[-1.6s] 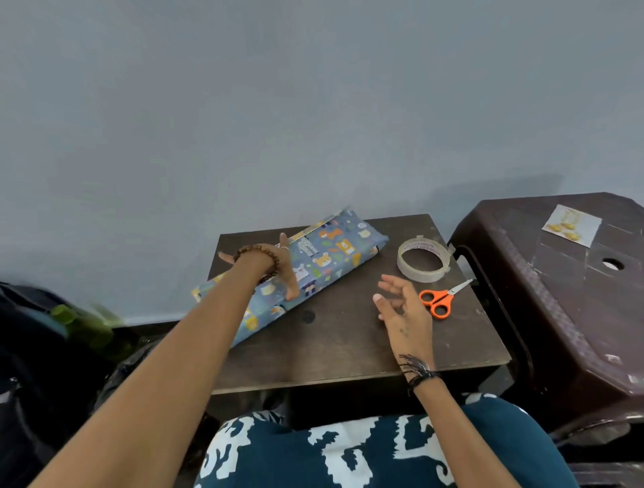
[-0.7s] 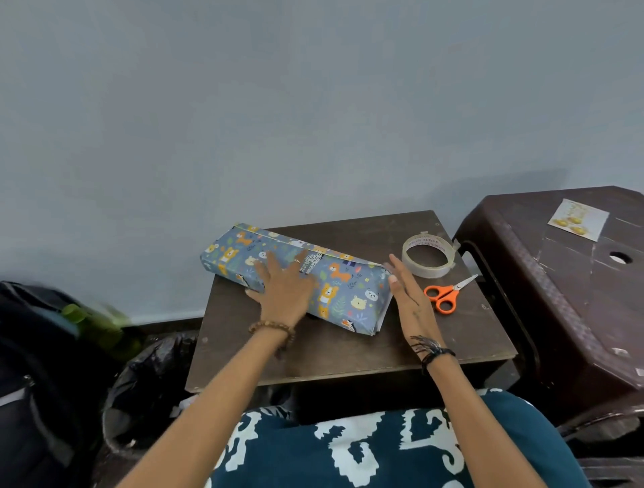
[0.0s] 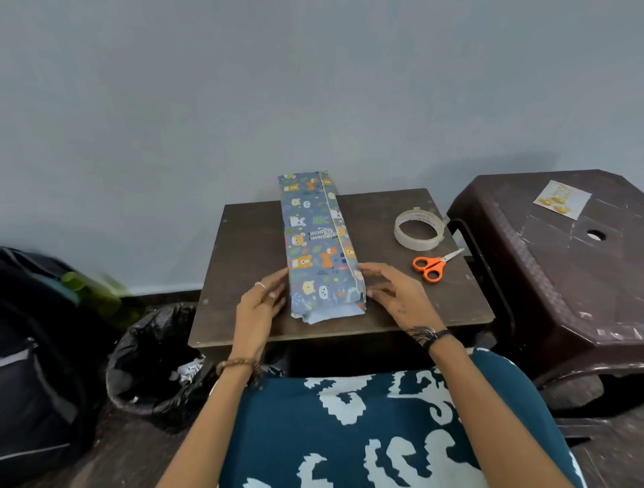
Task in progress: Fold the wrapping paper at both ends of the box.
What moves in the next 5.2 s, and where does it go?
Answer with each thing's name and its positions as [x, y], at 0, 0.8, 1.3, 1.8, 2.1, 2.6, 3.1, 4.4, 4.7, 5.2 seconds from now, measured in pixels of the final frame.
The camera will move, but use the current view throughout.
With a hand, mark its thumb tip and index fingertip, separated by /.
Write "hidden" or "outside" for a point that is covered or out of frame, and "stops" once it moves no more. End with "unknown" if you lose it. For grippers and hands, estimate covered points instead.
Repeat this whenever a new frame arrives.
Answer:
left hand: [277, 289]/[291, 268] [303, 297]/[303, 284] [299, 292]/[303, 290] [303, 300]/[304, 283] [299, 291]/[297, 292] [303, 292]/[306, 261] [292, 297]/[304, 257] [305, 289]/[304, 258] [301, 293]/[300, 266] [294, 287]/[307, 283]
right hand: [373, 292]/[357, 269] [360, 283]/[356, 276] [363, 280]/[353, 285] [359, 284]/[355, 282] [363, 285]/[358, 284] [365, 281]/[360, 282] [301, 304]/[315, 305] [367, 285]/[355, 263] [357, 282]/[351, 266] [361, 278]/[353, 271]

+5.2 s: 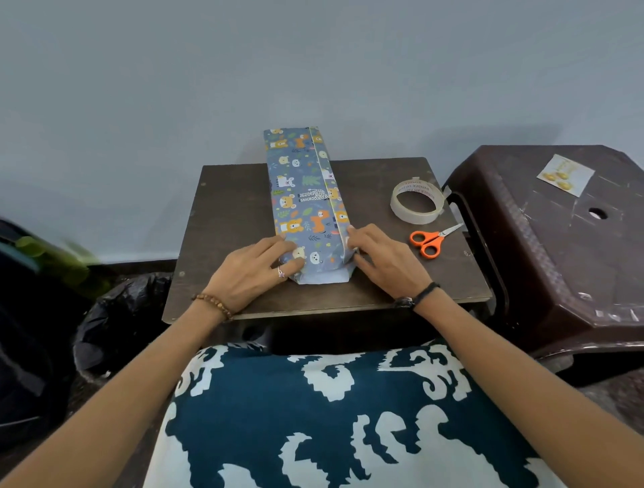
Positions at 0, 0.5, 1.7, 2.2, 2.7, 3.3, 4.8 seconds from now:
box wrapped in blue animal-print paper: [306, 200] [303, 199] [309, 192] [313, 183] stops
left hand: [283, 260]/[297, 257] [280, 260]/[297, 259] [294, 259]/[289, 256] [296, 245]/[289, 248] [295, 239]/[285, 243] [295, 242]/[287, 247] [342, 245]/[348, 199]
right hand: [356, 252]/[348, 244] [354, 252]/[348, 250] [351, 263]/[349, 247] [352, 239]/[356, 239] [352, 234]/[355, 234] [345, 235]/[349, 214] [351, 250]/[359, 215]

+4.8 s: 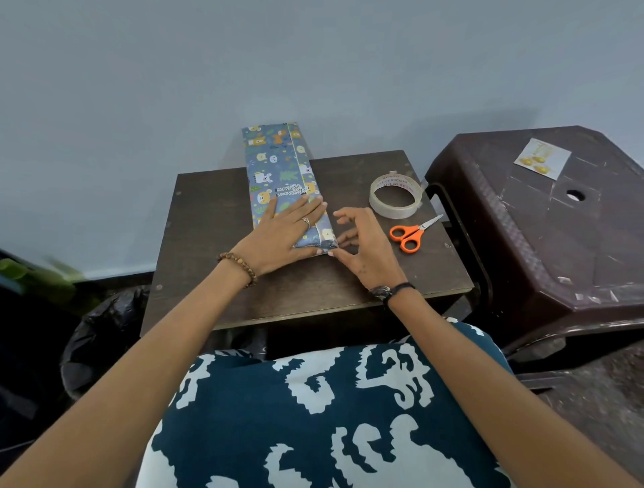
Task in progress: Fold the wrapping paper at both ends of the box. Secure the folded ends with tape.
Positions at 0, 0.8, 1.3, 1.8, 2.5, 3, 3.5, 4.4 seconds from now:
left hand: [321, 246]/[324, 199] [327, 243]/[325, 200] [327, 243]/[326, 200] [325, 242]/[326, 200] [323, 242]/[325, 200] [326, 257]/[324, 202] [320, 243]/[326, 203] [326, 245]/[372, 171]
right hand: [330, 250]/[335, 215] [334, 248]/[337, 255] [334, 248]/[335, 250] [337, 249]/[335, 252] [332, 240]/[334, 237] [332, 239]/[325, 230] [331, 239]/[325, 231] [416, 164]/[414, 165]

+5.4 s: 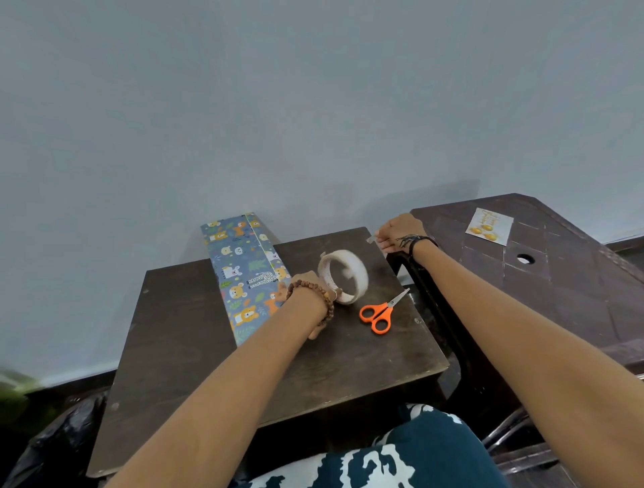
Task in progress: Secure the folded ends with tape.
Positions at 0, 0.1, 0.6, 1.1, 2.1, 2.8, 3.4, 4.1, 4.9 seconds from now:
roll of clear tape: [343, 277] [338, 279] [357, 295] stops
small piece of clear tape: [371, 239] [368, 240] [347, 246] [343, 234] [312, 326] [307, 329] [306, 328] [313, 329] hidden
left hand: [305, 327]/[330, 289] [305, 328]/[322, 292] [306, 329]/[333, 282] [312, 326]/[312, 275] [316, 329]/[307, 292] [316, 329]/[306, 292] [306, 333]/[310, 291] [313, 322]/[308, 289] [311, 324]/[304, 284]
right hand: [378, 233]/[377, 239] [376, 232]/[369, 236] [353, 240]/[353, 246] [354, 229]/[347, 230] [317, 329]/[316, 325] [310, 335]/[310, 325] [320, 352]/[301, 330] [316, 331]/[318, 318] [336, 307]/[325, 298]

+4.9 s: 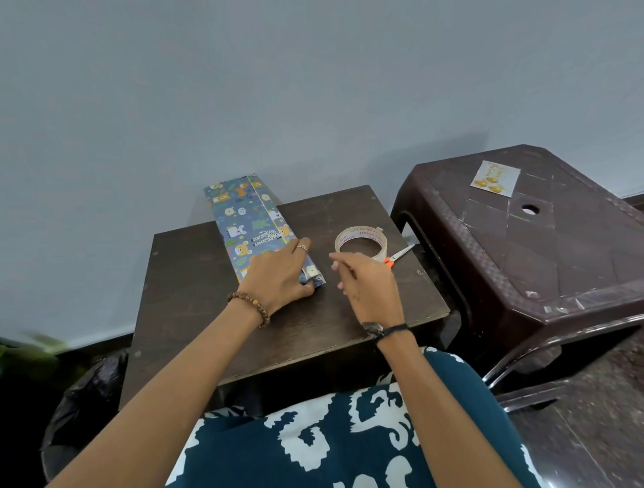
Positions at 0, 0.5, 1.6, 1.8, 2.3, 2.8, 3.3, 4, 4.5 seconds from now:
box wrapped in blue animal-print paper: [257, 233] [257, 235] [253, 234] [254, 233] [254, 235] [252, 244] [249, 242] [239, 235] [217, 200]
small piece of clear tape: hidden hidden [377, 226] [385, 214] [342, 254] [295, 286] [286, 284] [278, 287] [235, 204]
left hand: [316, 277]/[308, 240] [321, 274]/[346, 240] [320, 276]/[341, 243] [319, 274]/[342, 241] [314, 275]/[312, 230] [259, 332]/[254, 292] [258, 304]/[252, 305] [225, 290]/[223, 293] [185, 215]/[184, 217]
right hand: [340, 260]/[329, 251] [371, 221]/[376, 228] [381, 222]/[377, 221] [385, 213]/[382, 207] [341, 252]/[333, 263] [295, 280]/[288, 292] [287, 281]/[283, 290] [279, 283]/[271, 279] [238, 183]/[238, 180]

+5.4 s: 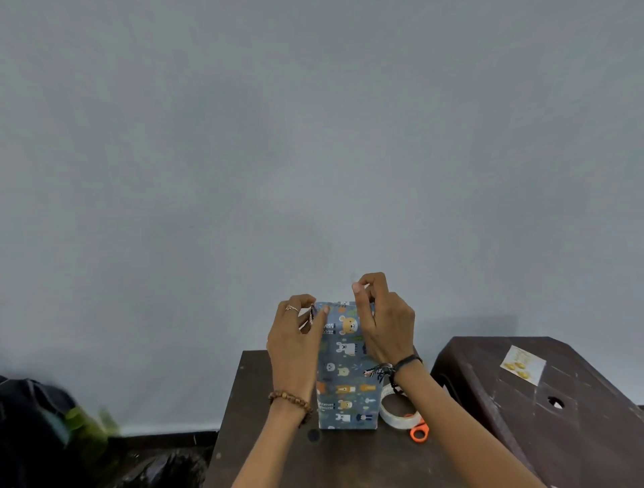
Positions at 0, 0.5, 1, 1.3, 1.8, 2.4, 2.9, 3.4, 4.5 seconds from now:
box wrapped in blue animal-print paper: [347, 365] [344, 363] [345, 360] [345, 360] [346, 361] [348, 360] [346, 359] [348, 360] [340, 347]
small piece of clear tape: [355, 285] [343, 278] [324, 288] [315, 290] [314, 296] [317, 295] [318, 293] hidden hidden
left hand: [325, 306]/[318, 303] [315, 304]/[316, 310] [315, 300]/[305, 297] [315, 301]/[306, 300] [316, 299]/[306, 301] [315, 297]/[314, 294] [316, 292]/[314, 290] [314, 285]/[309, 277] [297, 355]/[278, 370]
right hand: [364, 280]/[362, 284] [346, 276]/[349, 275] [326, 280]/[325, 285] [317, 279]/[316, 285] [316, 284]/[315, 292] [326, 283]/[317, 290] [335, 286]/[315, 290] [335, 294]/[327, 290] [395, 312]/[401, 302]

